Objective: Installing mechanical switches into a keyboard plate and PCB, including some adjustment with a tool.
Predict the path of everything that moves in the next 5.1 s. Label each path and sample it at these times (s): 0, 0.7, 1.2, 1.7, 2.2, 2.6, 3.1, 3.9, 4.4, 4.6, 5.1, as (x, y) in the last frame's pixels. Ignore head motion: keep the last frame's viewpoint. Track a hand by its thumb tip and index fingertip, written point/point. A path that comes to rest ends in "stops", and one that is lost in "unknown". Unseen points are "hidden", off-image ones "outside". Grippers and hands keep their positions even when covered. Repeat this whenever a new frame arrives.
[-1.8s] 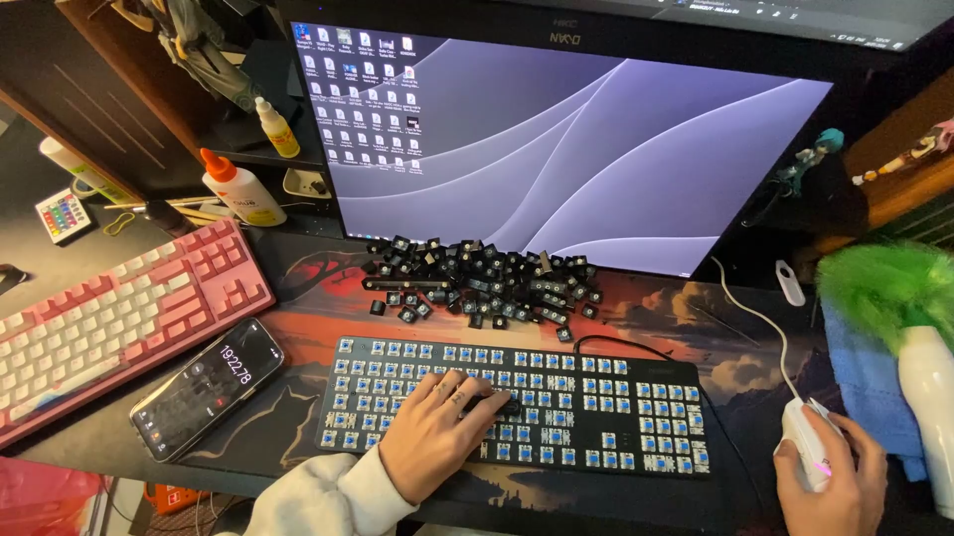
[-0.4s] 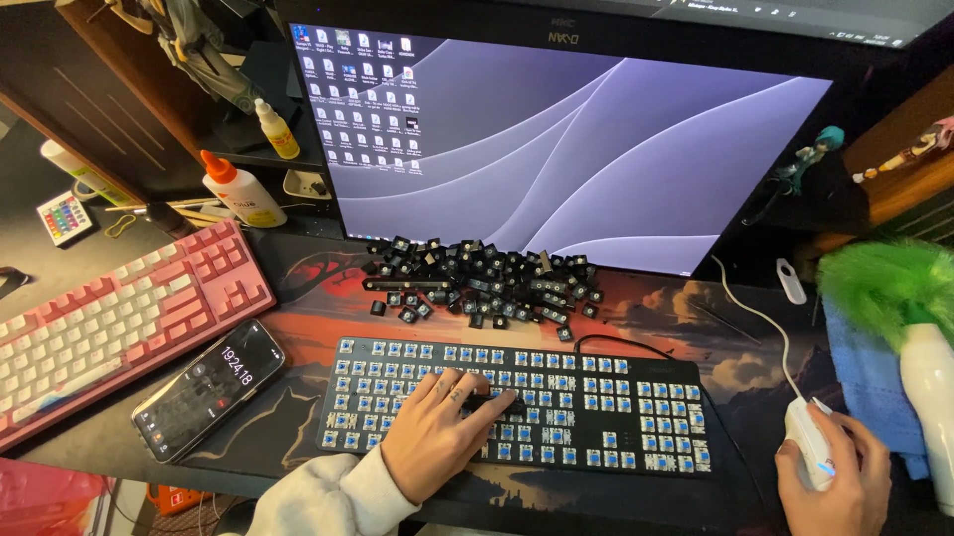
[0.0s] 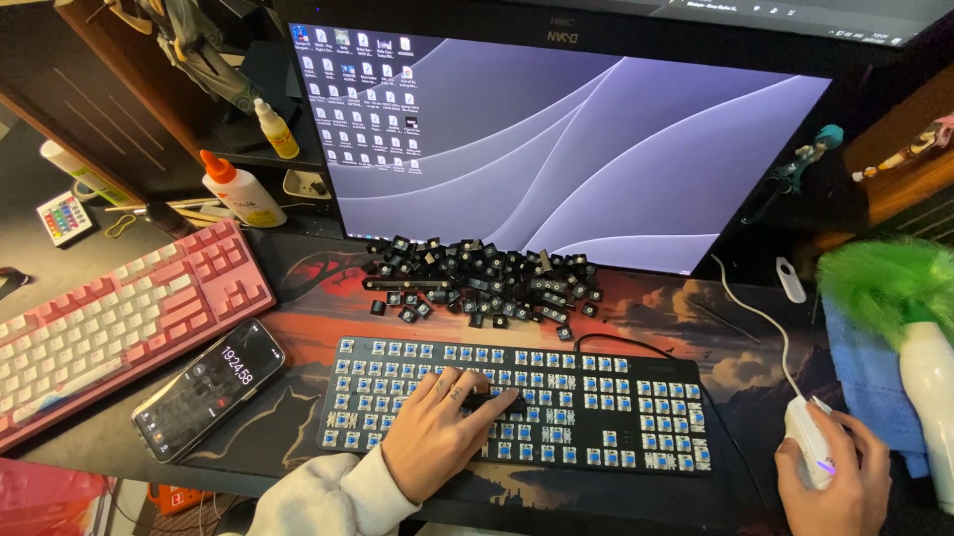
right hand: (798, 444)/(810, 408) (798, 443)/(808, 408) (798, 444)/(806, 409) (797, 448)/(806, 408) (798, 445)/(806, 408) (795, 446)/(821, 404) (792, 447)/(828, 410) (792, 444)/(825, 414) (790, 447)/(839, 420) (795, 445)/(838, 413) (790, 448)/(843, 429)

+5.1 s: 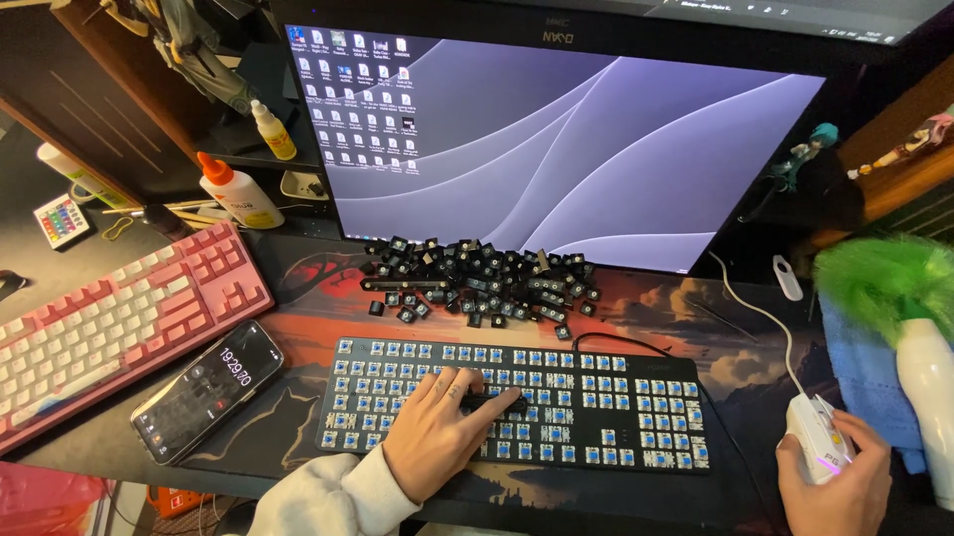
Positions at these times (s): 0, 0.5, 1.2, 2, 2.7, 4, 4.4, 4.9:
right hand: (787, 445)/(840, 425) (792, 440)/(829, 416) (793, 442)/(825, 409) (795, 440)/(807, 407) (796, 441)/(805, 407) (797, 443)/(822, 409) stops

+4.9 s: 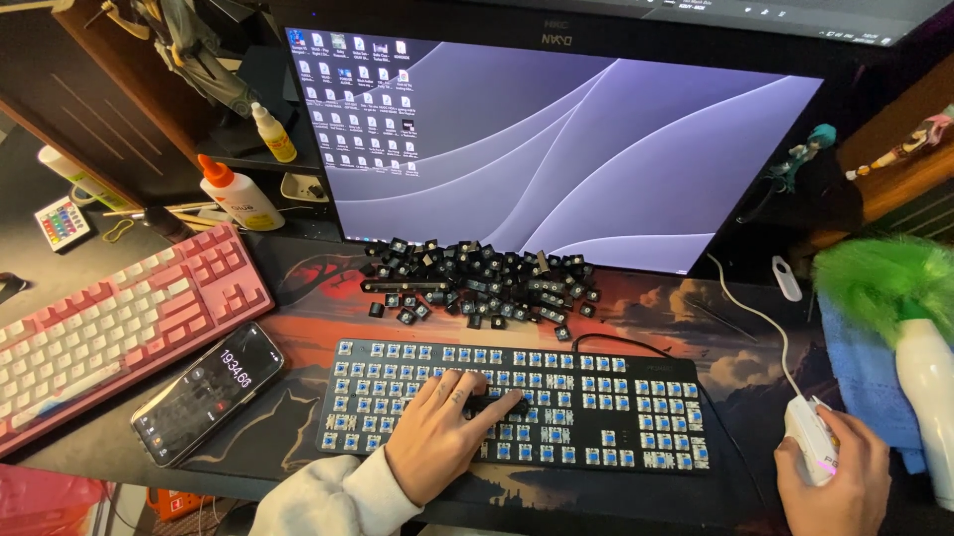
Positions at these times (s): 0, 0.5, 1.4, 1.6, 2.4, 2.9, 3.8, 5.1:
left hand: (476, 411)/(517, 389) (481, 412)/(517, 388) (482, 412)/(518, 388) (476, 413)/(518, 388) (482, 412)/(517, 388) (479, 414)/(519, 388) (481, 418)/(519, 389) (492, 429)/(520, 391)
right hand: (794, 443)/(823, 408) (796, 442)/(823, 410) (793, 442)/(826, 416) (792, 446)/(828, 409) (791, 446)/(828, 421) (792, 444)/(834, 412) (791, 437)/(808, 407) (793, 440)/(804, 406)

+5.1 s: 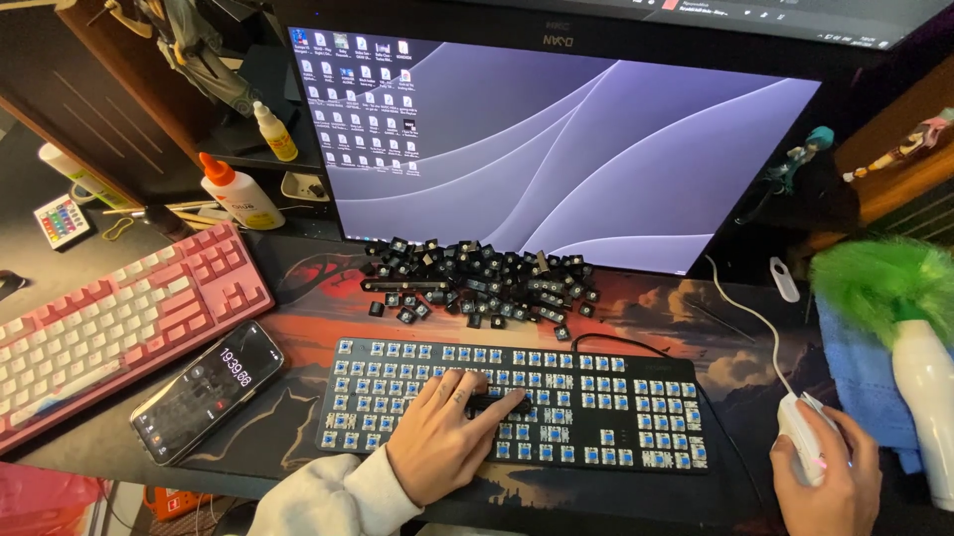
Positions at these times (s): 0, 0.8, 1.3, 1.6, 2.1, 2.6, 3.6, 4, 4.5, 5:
right hand: (790, 440)/(801, 406) (790, 442)/(800, 407) (791, 441)/(800, 407) (788, 442)/(810, 402) (788, 446)/(831, 429) (790, 445)/(832, 422) (789, 446)/(828, 413) (786, 444)/(820, 412) (789, 444)/(819, 410) (789, 437)/(804, 406)

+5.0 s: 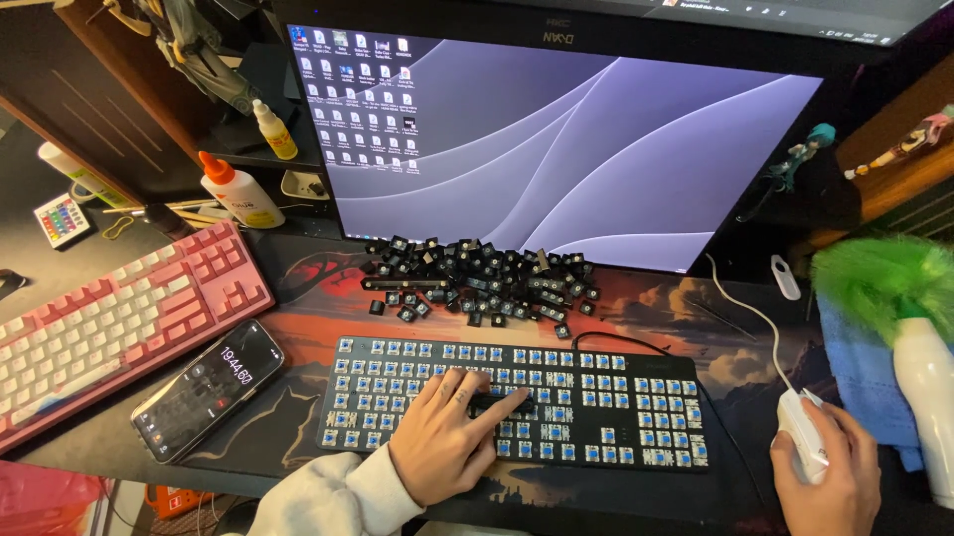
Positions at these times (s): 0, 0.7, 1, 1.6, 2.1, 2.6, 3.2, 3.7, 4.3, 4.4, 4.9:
black-handled keyboard tool: (502, 404) (502, 403) (502, 403) (502, 402) (502, 402) (502, 402) (501, 403) (499, 405) (355, 329) (311, 312) (319, 307)
left hand: (493, 435)/(523, 390) (493, 436)/(521, 391) (493, 435)/(523, 390) (494, 434)/(521, 391) (493, 434)/(522, 392) (493, 433)/(522, 391) (492, 433)/(521, 390) (489, 430)/(516, 388) (359, 349)/(338, 318) (321, 326)/(289, 283) (324, 317)/(297, 277)

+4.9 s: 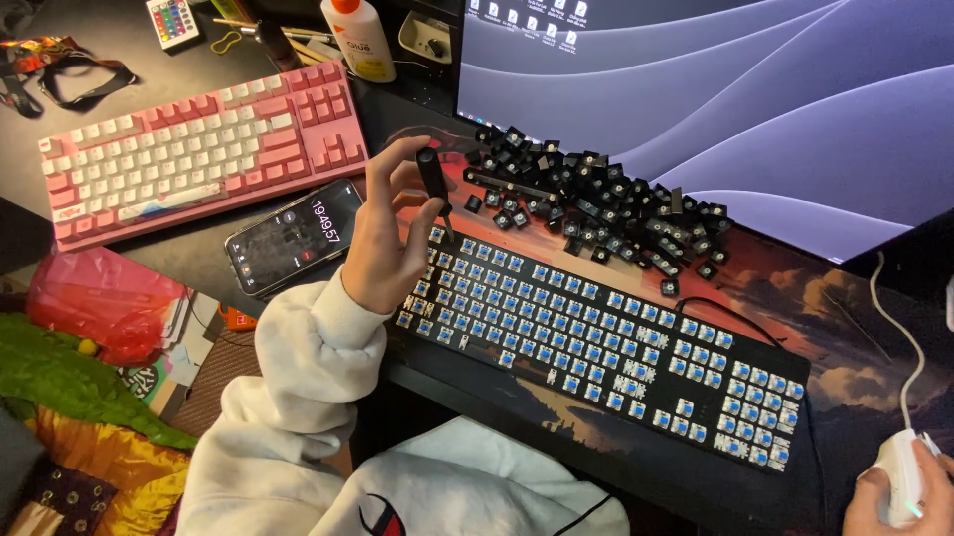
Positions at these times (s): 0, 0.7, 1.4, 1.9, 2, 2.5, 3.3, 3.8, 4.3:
white wired computer mouse: (902, 476) (902, 477) (905, 469) (893, 452) (888, 448) (889, 459) (896, 462) (918, 478) (936, 494)
black-handled keyboard tool: (437, 188) (436, 185) (443, 190) (444, 201) (444, 202) (448, 210) (444, 218) (455, 228) (454, 213)
left hand: (437, 200)/(423, 146) (434, 201)/(426, 148) (445, 207)/(440, 156) (447, 209)/(453, 173) (444, 209)/(448, 174) (445, 197)/(449, 179) (421, 200)/(424, 190) (439, 202)/(417, 198) (418, 189)/(433, 182)
right hand: (876, 477)/(916, 446) (879, 479)/(916, 444) (875, 463)/(919, 441) (877, 448)/(908, 435) (860, 453)/(901, 432) (869, 459)/(904, 434) (873, 457)/(911, 436) (903, 471)/(942, 451) (916, 493)/outside

